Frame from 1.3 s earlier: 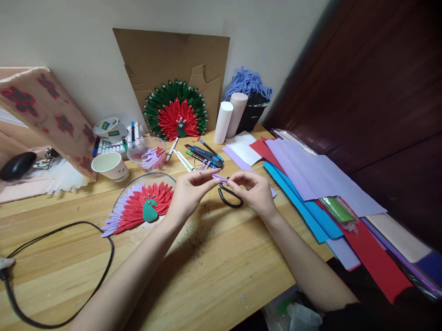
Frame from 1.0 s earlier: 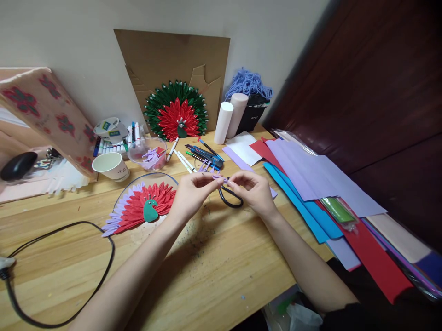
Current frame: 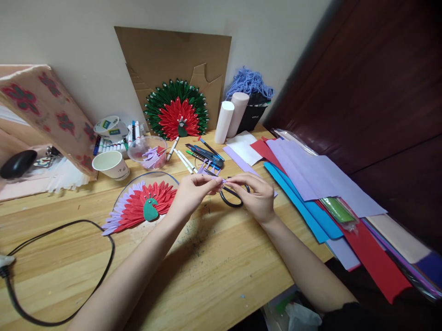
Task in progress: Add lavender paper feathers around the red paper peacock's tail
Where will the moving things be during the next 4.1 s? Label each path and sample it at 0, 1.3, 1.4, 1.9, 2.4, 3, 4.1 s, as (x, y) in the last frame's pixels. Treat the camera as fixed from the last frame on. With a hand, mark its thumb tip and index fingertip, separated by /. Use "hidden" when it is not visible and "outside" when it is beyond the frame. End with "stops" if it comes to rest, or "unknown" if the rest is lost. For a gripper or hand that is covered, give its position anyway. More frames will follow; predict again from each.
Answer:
small lavender paper feather: (223, 182) (220, 182) (220, 183) (219, 185) (218, 187) hidden (135, 230)
left hand: (224, 179)/(223, 182) (215, 181)/(219, 181) (215, 182)/(220, 182) (216, 188)/(221, 186) (219, 191)/(222, 187) (195, 175)/(197, 175) (124, 244)/(128, 238)
right hand: (230, 183)/(227, 183) (229, 186)/(227, 186) (229, 186)/(227, 186) (229, 187)/(226, 186) (227, 189)/(226, 189) (237, 182)/(237, 182) (164, 212)/(166, 218)

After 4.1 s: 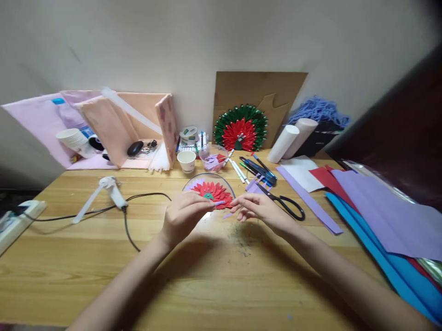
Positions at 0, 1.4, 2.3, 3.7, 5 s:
small lavender paper feather: (218, 203) (89, 232) (86, 230) (87, 231) (132, 229)
white hot glue gun: (110, 188) (119, 198) (109, 221) (111, 222) (92, 193)
left hand: (208, 211)/(215, 207) (85, 235)/(94, 234) (80, 233)/(89, 232) (82, 233)/(91, 234) (123, 236)/(129, 232)
right hand: (236, 199)/(232, 206) (114, 206)/(120, 198) (113, 235)/(116, 243) (117, 236)/(125, 246) (174, 231)/(165, 239)

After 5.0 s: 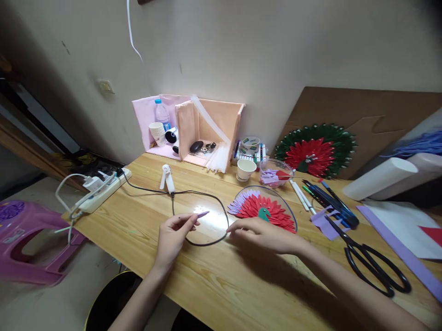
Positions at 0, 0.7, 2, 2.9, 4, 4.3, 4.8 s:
small lavender paper feather: (202, 214) (257, 215) (234, 197) (231, 189) (263, 225) (262, 225) (260, 220)
red and lavender paper peacock: (263, 209) (262, 206) (260, 205) (265, 216) (282, 257) stops
left hand: (197, 217)/(198, 216) (252, 215)/(249, 212) (232, 198)/(229, 196) (220, 189)/(224, 189) (266, 229)/(260, 230) (263, 229)/(260, 231) (260, 220)/(258, 219)
right hand: (239, 231)/(227, 235) (302, 220)/(297, 218) (279, 190)/(288, 195) (285, 205)/(285, 204) (267, 226)/(263, 227) (263, 228)/(260, 229) (265, 223)/(262, 226)

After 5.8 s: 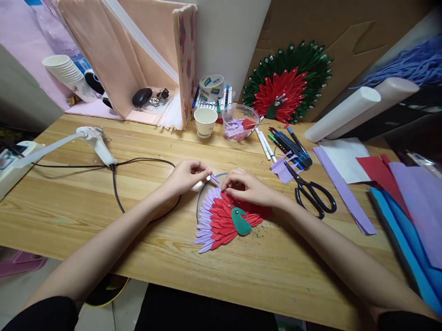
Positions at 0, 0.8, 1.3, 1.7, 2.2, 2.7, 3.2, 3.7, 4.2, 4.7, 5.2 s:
small lavender paper feather: (215, 179) (220, 182) (222, 185) (224, 188) stops
left hand: (213, 173)/(210, 176) (220, 176)/(217, 180) (223, 178)/(217, 182) (224, 181)/(219, 185) (223, 183)/(219, 186) (225, 186)/(220, 186) (226, 186)/(220, 186) (225, 183)/(219, 182) (223, 192)/(219, 194) stops

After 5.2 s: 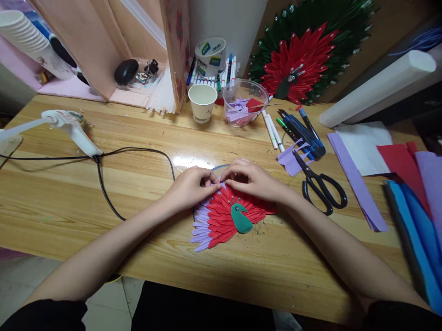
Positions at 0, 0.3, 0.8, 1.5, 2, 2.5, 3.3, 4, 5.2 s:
left hand: (220, 186)/(218, 189) (222, 186)/(218, 188) (224, 188)/(222, 191) (222, 179)/(223, 177) (226, 180)/(223, 179) (225, 178)/(223, 176) (229, 184)/(220, 182) (225, 187)/(227, 187) (223, 175)/(219, 177)
right hand: (229, 183)/(222, 183) (229, 183)/(222, 182) (228, 183)/(222, 183) (232, 176)/(225, 176) (233, 173)/(229, 175) (233, 173)/(231, 175) (234, 173)/(232, 176) (234, 173)/(228, 174) (232, 172)/(225, 173)

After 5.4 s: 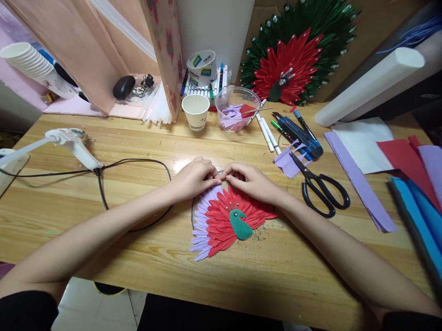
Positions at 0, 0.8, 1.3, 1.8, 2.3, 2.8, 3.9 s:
red and lavender paper peacock: (231, 215) (231, 215) (232, 213) (258, 164) (296, 144) (246, 164) (229, 162)
black scissors: (318, 184) (318, 184) (318, 184) (318, 184) (318, 184) (318, 184) (342, 166)
left hand: (222, 182)/(216, 182) (218, 177)/(210, 175) (187, 191)/(193, 190) (193, 162)/(205, 167) (183, 178)/(183, 180) (184, 177)/(186, 181) (290, 149)/(286, 146)
right hand: (228, 177)/(222, 180) (228, 176)/(223, 170) (267, 177)/(262, 174) (312, 156)/(307, 153) (356, 151)/(342, 152) (302, 154)/(282, 157) (333, 171)/(332, 172)

